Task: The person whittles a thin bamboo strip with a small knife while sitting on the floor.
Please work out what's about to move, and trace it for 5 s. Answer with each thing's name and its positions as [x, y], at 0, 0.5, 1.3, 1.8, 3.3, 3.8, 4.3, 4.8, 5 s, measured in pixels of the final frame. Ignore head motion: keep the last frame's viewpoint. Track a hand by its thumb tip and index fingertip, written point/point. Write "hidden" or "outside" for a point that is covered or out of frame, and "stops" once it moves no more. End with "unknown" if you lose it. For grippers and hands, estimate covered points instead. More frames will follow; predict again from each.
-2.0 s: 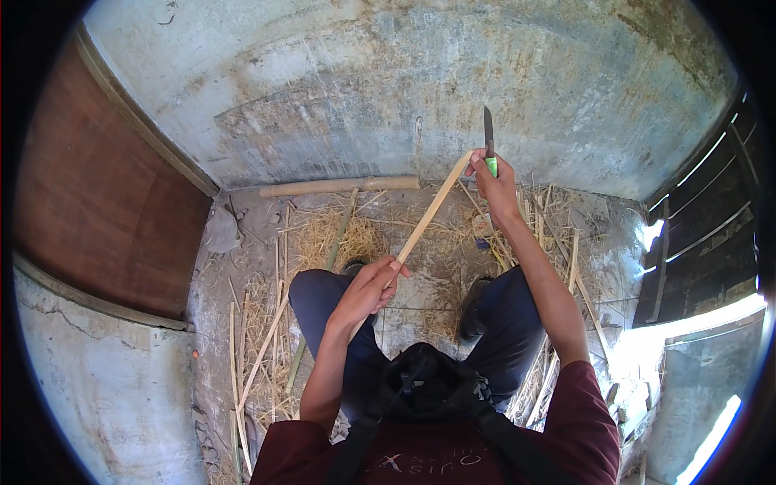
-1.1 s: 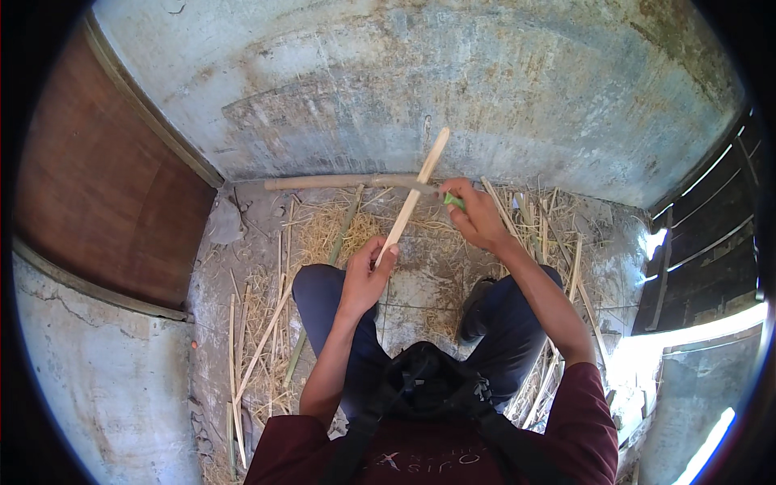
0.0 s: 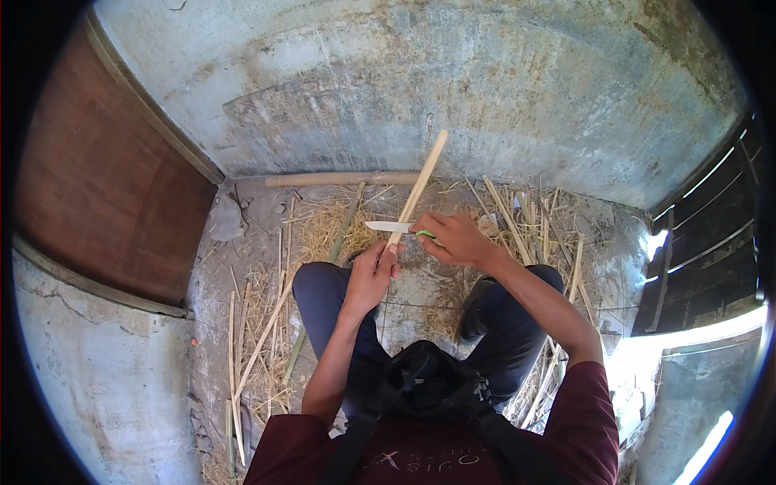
thin pale bamboo strip: [396, 235] [394, 238] [396, 225] [395, 224] [394, 226] [396, 221] stops
small green-handled knife: [406, 228] [402, 232] [396, 238] [394, 237] [394, 239] [394, 236] [397, 230] stops
left hand: [392, 248]/[401, 250] [396, 245]/[402, 248] [391, 241]/[392, 258] [389, 240]/[388, 260] [390, 242]/[397, 256] [390, 242]/[397, 254] [391, 239]/[395, 258] [396, 249]/[401, 246] [397, 247]/[399, 238]
right hand: [424, 239]/[417, 229] [419, 245]/[412, 235] [412, 254]/[410, 247] [412, 256]/[403, 245] [414, 255]/[406, 248] [412, 253]/[409, 245] [416, 246]/[407, 237] stops

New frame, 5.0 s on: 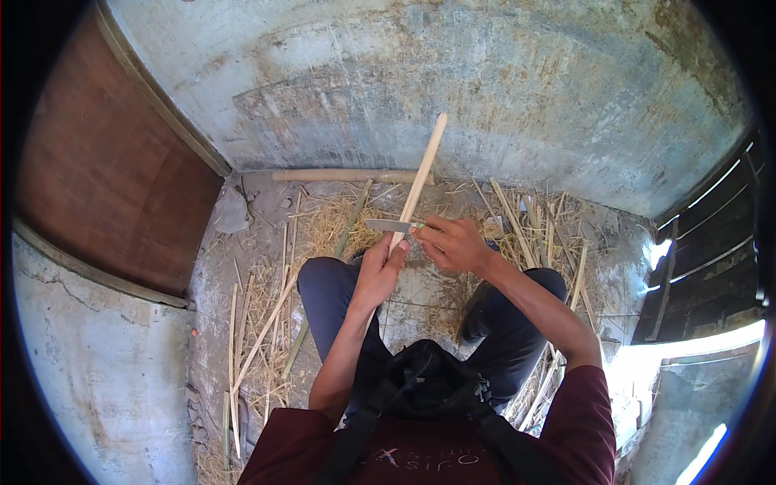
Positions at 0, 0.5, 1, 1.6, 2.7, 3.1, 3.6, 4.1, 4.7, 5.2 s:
thin pale bamboo strip: [406, 216] [405, 236] [402, 236] [409, 242] [410, 246] [387, 240] [393, 239] stops
small green-handled knife: [405, 227] [442, 172] [427, 196] [463, 165] [442, 189] [479, 176] [424, 228] [412, 227] stops
left hand: [404, 245]/[406, 236] [405, 257]/[405, 258] [398, 257]/[400, 268] [399, 268]/[396, 272] [406, 258]/[411, 276] [385, 249]/[394, 266] [390, 248]/[399, 264] [390, 245]/[395, 263] stops
right hand: [424, 243]/[415, 233] [453, 193]/[452, 188] [443, 206]/[441, 199] [463, 183]/[462, 176] [453, 186]/[451, 190] [479, 177]/[484, 177] [434, 236]/[436, 227] [421, 238]/[424, 230] stops

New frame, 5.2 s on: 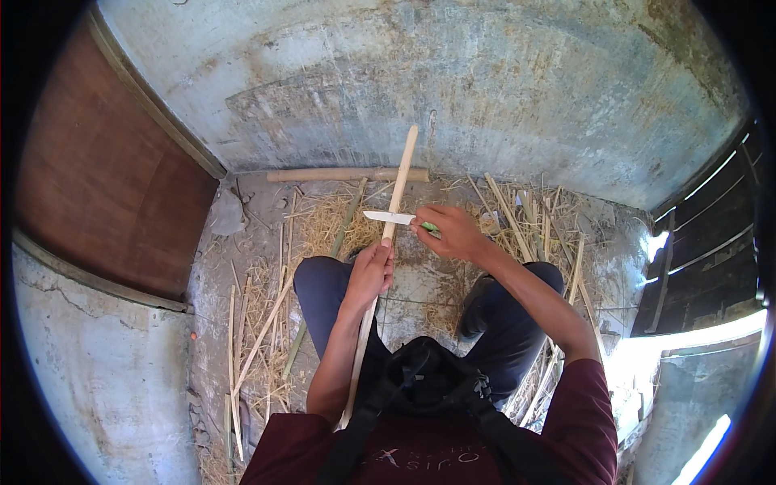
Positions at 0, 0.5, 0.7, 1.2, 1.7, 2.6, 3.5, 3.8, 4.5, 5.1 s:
thin pale bamboo strip: [388, 232] [396, 235] [387, 241] [407, 242] [420, 245] [418, 236] [421, 220] [423, 199] [409, 197] [412, 198]
small green-handled knife: [406, 219] [438, 182] [444, 171] [459, 167] [465, 166] [470, 151] [487, 134] [484, 146] [430, 187] [420, 185]
left hand: [386, 237]/[391, 258] [392, 245]/[396, 267] [385, 252]/[388, 272] [404, 256]/[408, 269] [422, 273]/[412, 260] [393, 284]/[406, 287] [409, 248]/[419, 264] [422, 211]/[423, 226] [409, 210]/[401, 218] [411, 212]/[401, 218]
right hand: [417, 230]/[418, 224] [444, 190]/[447, 189] [451, 179]/[456, 177] [448, 181]/[445, 186] [449, 181]/[450, 192] [456, 165]/[458, 167] [468, 141]/[468, 146] [474, 154]/[483, 144] [441, 199]/[444, 187] [430, 199]/[433, 189]

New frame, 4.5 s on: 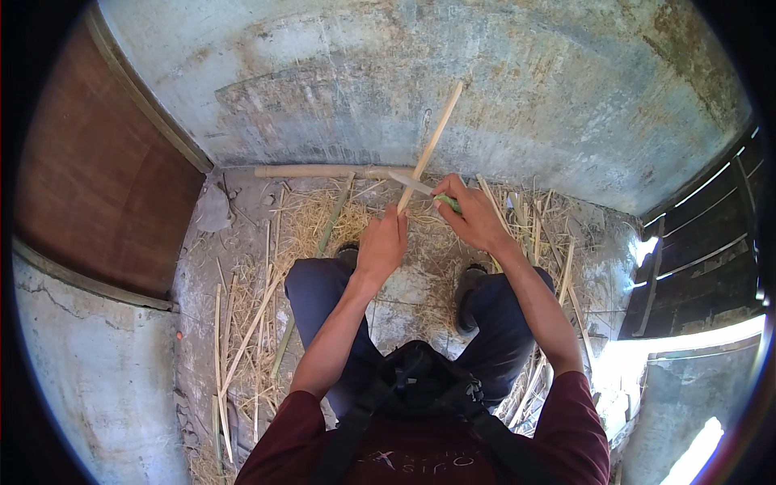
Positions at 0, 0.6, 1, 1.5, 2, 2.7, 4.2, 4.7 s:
small green-handled knife: [428, 190] [418, 188] [418, 187] [426, 178] [428, 168] [445, 155] [410, 205] [407, 211]
left hand: [405, 213]/[397, 220] [407, 215]/[397, 221] [407, 215]/[398, 223] [407, 218]/[398, 225] [407, 215]/[398, 224] [409, 217]/[398, 225] [401, 219]/[406, 235] [397, 216]/[402, 236]
right hand: [440, 204]/[443, 191] [428, 202]/[432, 192] [428, 200]/[432, 195] [434, 192]/[437, 186] [438, 180]/[442, 176] [450, 161]/[454, 157] [422, 214]/[425, 201] [419, 222]/[420, 210]

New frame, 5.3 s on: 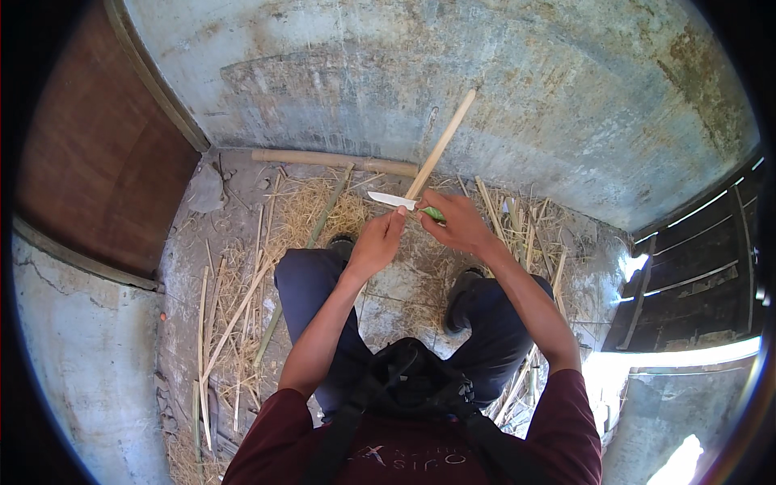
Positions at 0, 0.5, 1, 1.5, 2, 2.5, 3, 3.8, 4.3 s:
thin pale bamboo strip: [412, 194] [402, 212] [404, 205] [406, 202] [409, 204] [410, 203] [413, 205] [427, 213] [418, 214]
small green-handled knife: [410, 205] [410, 204] [417, 193] [424, 183] [426, 182] [445, 164] [444, 168] [492, 143] [487, 138]
left hand: [402, 209]/[396, 233] [408, 215]/[408, 222] [405, 216]/[400, 227] [404, 216]/[399, 229] [406, 218]/[400, 231] [406, 218]/[401, 229] [408, 223]/[401, 235] [410, 244]/[400, 253] [397, 258]/[391, 264]
right hand: [423, 217]/[427, 207] [420, 215]/[423, 210] [428, 204]/[430, 199] [434, 194]/[435, 189] [436, 193]/[436, 187] [452, 175]/[454, 170] [454, 178]/[456, 173] [496, 152]/[498, 151] [493, 146]/[496, 144]

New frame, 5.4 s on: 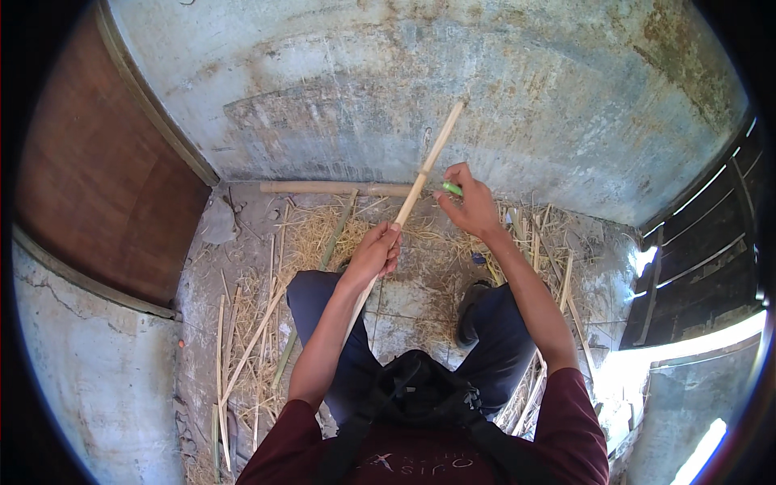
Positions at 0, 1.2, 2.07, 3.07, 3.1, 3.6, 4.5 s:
small green-handled knife: [439, 183] [397, 221] stops
right hand: [439, 190]/[450, 177] [406, 231]/[409, 219] [402, 239]/[405, 229] stops

